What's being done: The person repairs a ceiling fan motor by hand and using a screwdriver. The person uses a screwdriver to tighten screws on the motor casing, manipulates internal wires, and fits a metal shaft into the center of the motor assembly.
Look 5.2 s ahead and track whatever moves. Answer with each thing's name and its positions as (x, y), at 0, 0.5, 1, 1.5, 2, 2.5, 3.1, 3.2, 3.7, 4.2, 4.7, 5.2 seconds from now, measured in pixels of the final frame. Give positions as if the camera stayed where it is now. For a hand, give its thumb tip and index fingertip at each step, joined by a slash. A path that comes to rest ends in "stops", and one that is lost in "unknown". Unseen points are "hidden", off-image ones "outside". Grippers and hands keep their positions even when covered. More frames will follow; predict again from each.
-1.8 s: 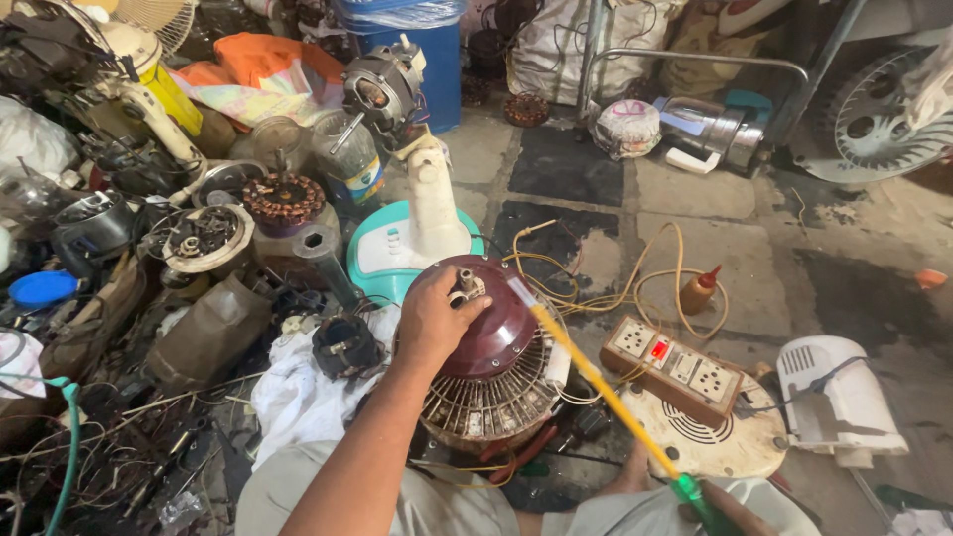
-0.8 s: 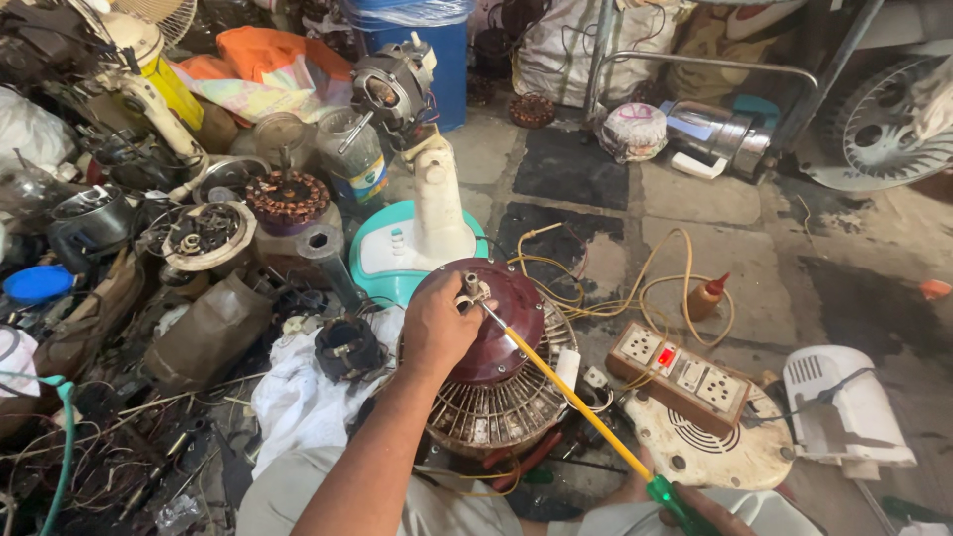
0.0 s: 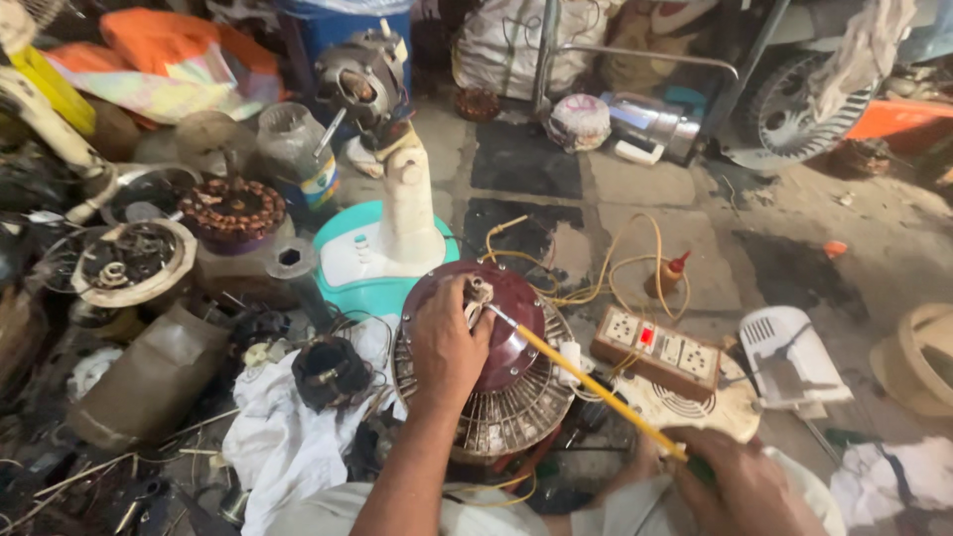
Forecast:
long yellow screwdriver with green handle: (625, 411) (620, 408) (635, 392) (624, 404) (623, 411) (617, 407) (621, 398) (623, 398) (627, 398) (632, 390) (629, 400) (638, 396)
small white wire connector block: (476, 304) (478, 313) (477, 305) (477, 307) (477, 307) (477, 306) (477, 305) (477, 306) (480, 308) (484, 305) (487, 306) (498, 303)
left hand: (493, 316)/(469, 279) (492, 315)/(462, 288) (490, 310)/(465, 287) (488, 312)/(471, 291) (487, 312)/(471, 292) (486, 314)/(470, 292) (486, 316)/(456, 282) (487, 318)/(452, 284) (489, 320)/(469, 302) (492, 320)/(476, 307) (494, 322)/(480, 310) (502, 322)/(488, 311)
right hand: (673, 470)/(672, 431) (641, 428)/(647, 429) (647, 410)/(645, 387) (635, 419)/(633, 405) (636, 428)/(631, 416) (622, 427)/(620, 406) (616, 402)/(630, 394) (614, 397)/(621, 392) (602, 386)/(619, 376) (596, 379)/(612, 367) (592, 375)/(594, 357) (584, 368)/(592, 354)

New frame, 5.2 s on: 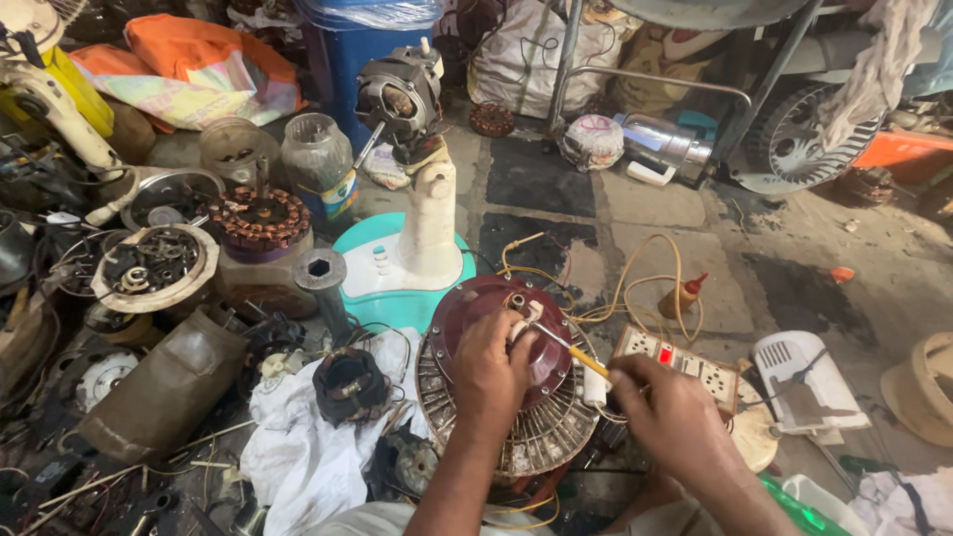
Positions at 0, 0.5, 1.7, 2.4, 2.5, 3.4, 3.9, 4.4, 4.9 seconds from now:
long yellow screwdriver with green handle: (670, 414) (731, 405) hidden hidden hidden (665, 359) stops
maroon ceiling fan motor: (500, 342) (497, 333) (497, 333) (490, 340) (481, 342) (487, 330) (485, 330) (489, 333) (483, 340)
short green-handled screwdriver: hidden hidden hidden hidden hidden (577, 461) (606, 434) (634, 406) (596, 276)
white cylindrical capacitor: (596, 386) (596, 386) (644, 324) (576, 281) stops
small white wire connector block: (530, 316) (547, 323) (600, 277) (571, 264) stops
left hand: (533, 335)/(519, 323) (546, 336)/(539, 321) (590, 281)/(587, 276) (501, 344)/(486, 326) (497, 339)/(479, 318) (537, 339)/(525, 322) (560, 350)/(557, 328) (565, 341)/(555, 300) (568, 326)/(556, 313)
right hand: (616, 384)/(622, 370) (696, 389)/(697, 376) (625, 331)/(652, 311) (573, 297)/(576, 289) (550, 316)/(557, 303) (583, 375)/(593, 377) (577, 504)/(560, 465) (654, 395)/(644, 383) (597, 266)/(600, 235)

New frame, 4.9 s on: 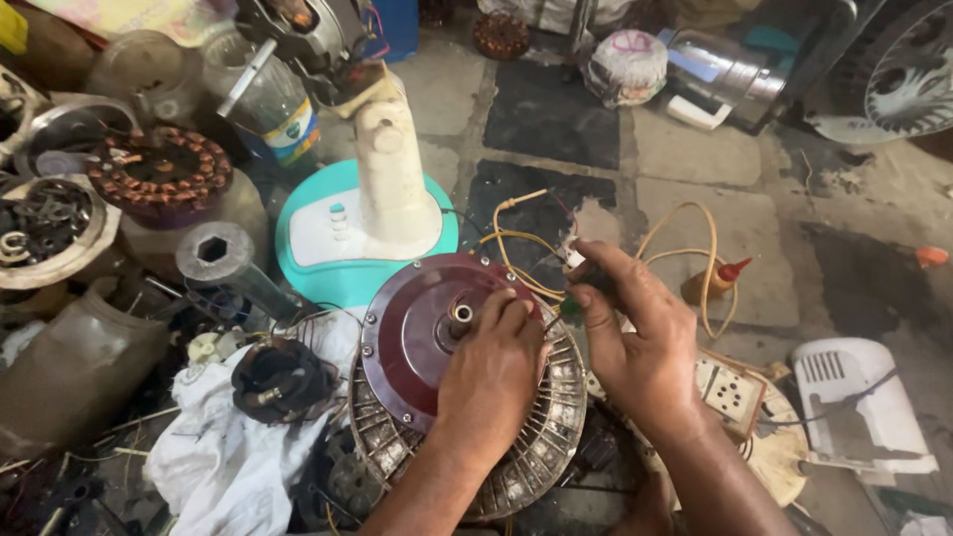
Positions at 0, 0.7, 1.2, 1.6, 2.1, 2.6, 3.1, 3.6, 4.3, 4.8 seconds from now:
short green-handled screwdriver: (572, 307) (574, 306) (563, 303) (568, 306) (567, 309) (573, 303) (574, 302) (670, 290) (618, 281) (597, 294)
left hand: (546, 349)/(533, 328) (545, 342)/(540, 318) (543, 337)/(532, 317) (544, 342)/(532, 322) (545, 342)/(531, 320) (547, 341)/(535, 322) (545, 344)/(535, 321) (538, 378)/(543, 359) (516, 435)/(491, 416) (480, 442)/(477, 431)
right hand: (580, 286)/(588, 241) (578, 294)/(589, 260) (549, 318)/(550, 274) (573, 297)/(571, 264) (571, 306)/(566, 277) (576, 309)/(573, 278) (580, 308)/(575, 277) (715, 268)/(717, 222) (645, 260)/(661, 239) (612, 270)/(620, 245)

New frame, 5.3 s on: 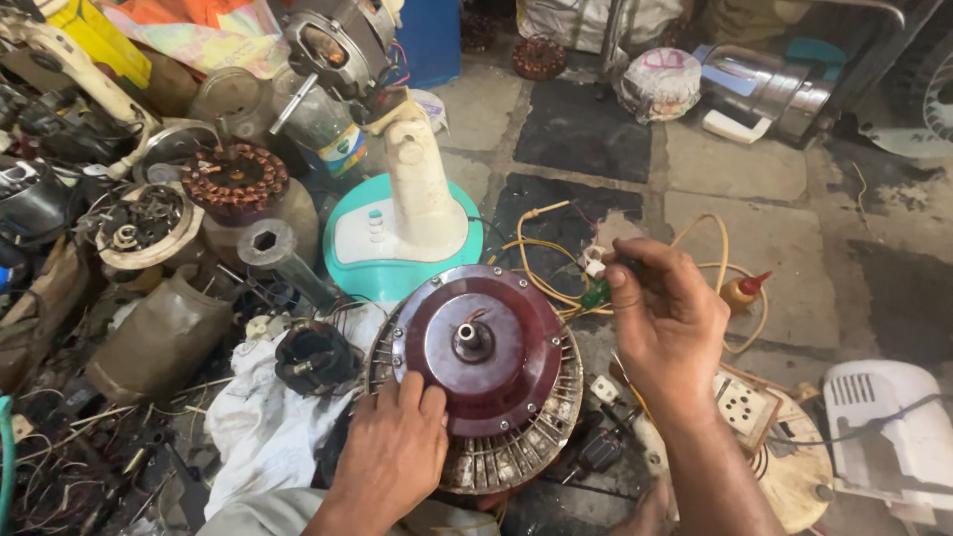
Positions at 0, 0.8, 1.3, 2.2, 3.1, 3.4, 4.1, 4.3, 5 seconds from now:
short green-handled screwdriver: (594, 296) (585, 306) (583, 317) (579, 337) hidden hidden hidden hidden hidden
left hand: (452, 420)/(430, 412) (449, 392)/(427, 404) (446, 365)/(446, 363) (406, 360)/(396, 327) (394, 344)/(395, 320) (395, 345)/(396, 321) (396, 344)/(398, 319) (390, 340)/(395, 321) (403, 339)/(419, 360)
right hand: (613, 272)/(623, 249) (596, 276)/(606, 255) (546, 339)/(543, 303) (583, 331)/(577, 281) (557, 392)/(543, 349) (551, 385)/(541, 338) (545, 399)/(538, 348) (529, 390)/(533, 358) (504, 392)/(512, 366)

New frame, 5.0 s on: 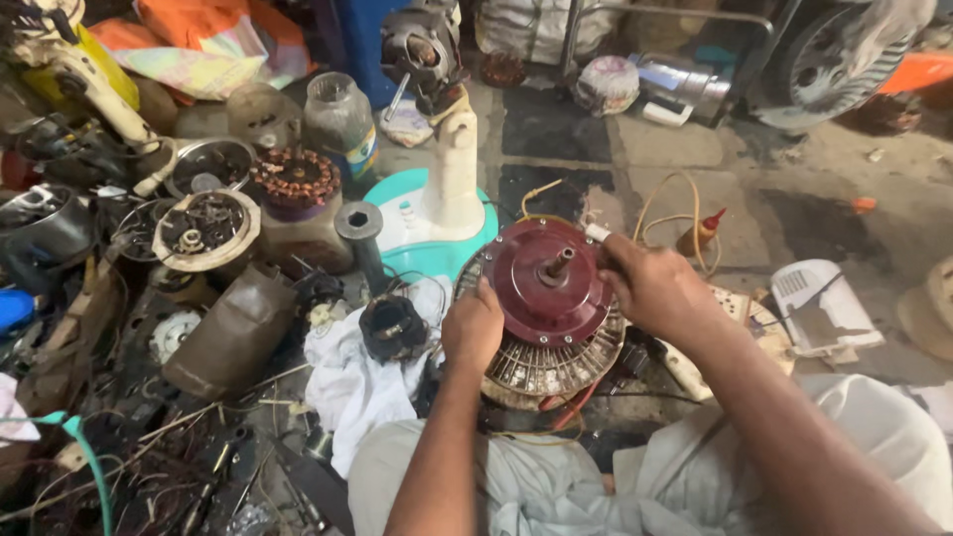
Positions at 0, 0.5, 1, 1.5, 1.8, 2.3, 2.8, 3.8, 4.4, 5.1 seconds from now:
left hand: (484, 281)/(488, 304) (478, 279)/(480, 284) (485, 274)/(485, 290) (487, 275)/(488, 294) stops
right hand: (608, 276)/(610, 257) (641, 268)/(643, 246) (639, 259)/(638, 245) (640, 272)/(661, 241) stops

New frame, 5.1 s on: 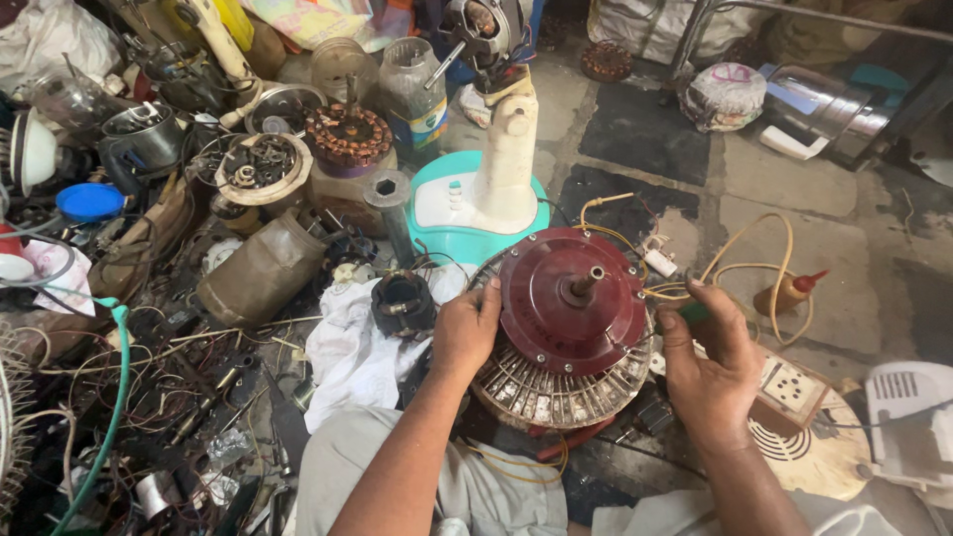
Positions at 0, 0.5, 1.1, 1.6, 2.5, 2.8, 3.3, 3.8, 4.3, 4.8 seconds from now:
short green-handled screwdriver: (691, 314) (690, 308) (690, 309) (696, 308) (700, 317) (672, 311) (658, 322) (658, 326) (650, 328) (661, 335)
left hand: (496, 280)/(497, 301) (495, 278)/(496, 298) (492, 278)/(495, 297) (493, 278)/(496, 297) (596, 414)/(590, 393) (614, 365)/(616, 352) (619, 357)/(624, 350) stops
right hand: (664, 318)/(694, 284) (666, 315)/(697, 281) (666, 314)/(697, 281) (669, 313)/(701, 278) (668, 323)/(695, 283) (661, 322)/(681, 280) (666, 325)/(671, 286) (658, 327)/(661, 291) (647, 331)/(650, 301) (649, 350)/(651, 314)

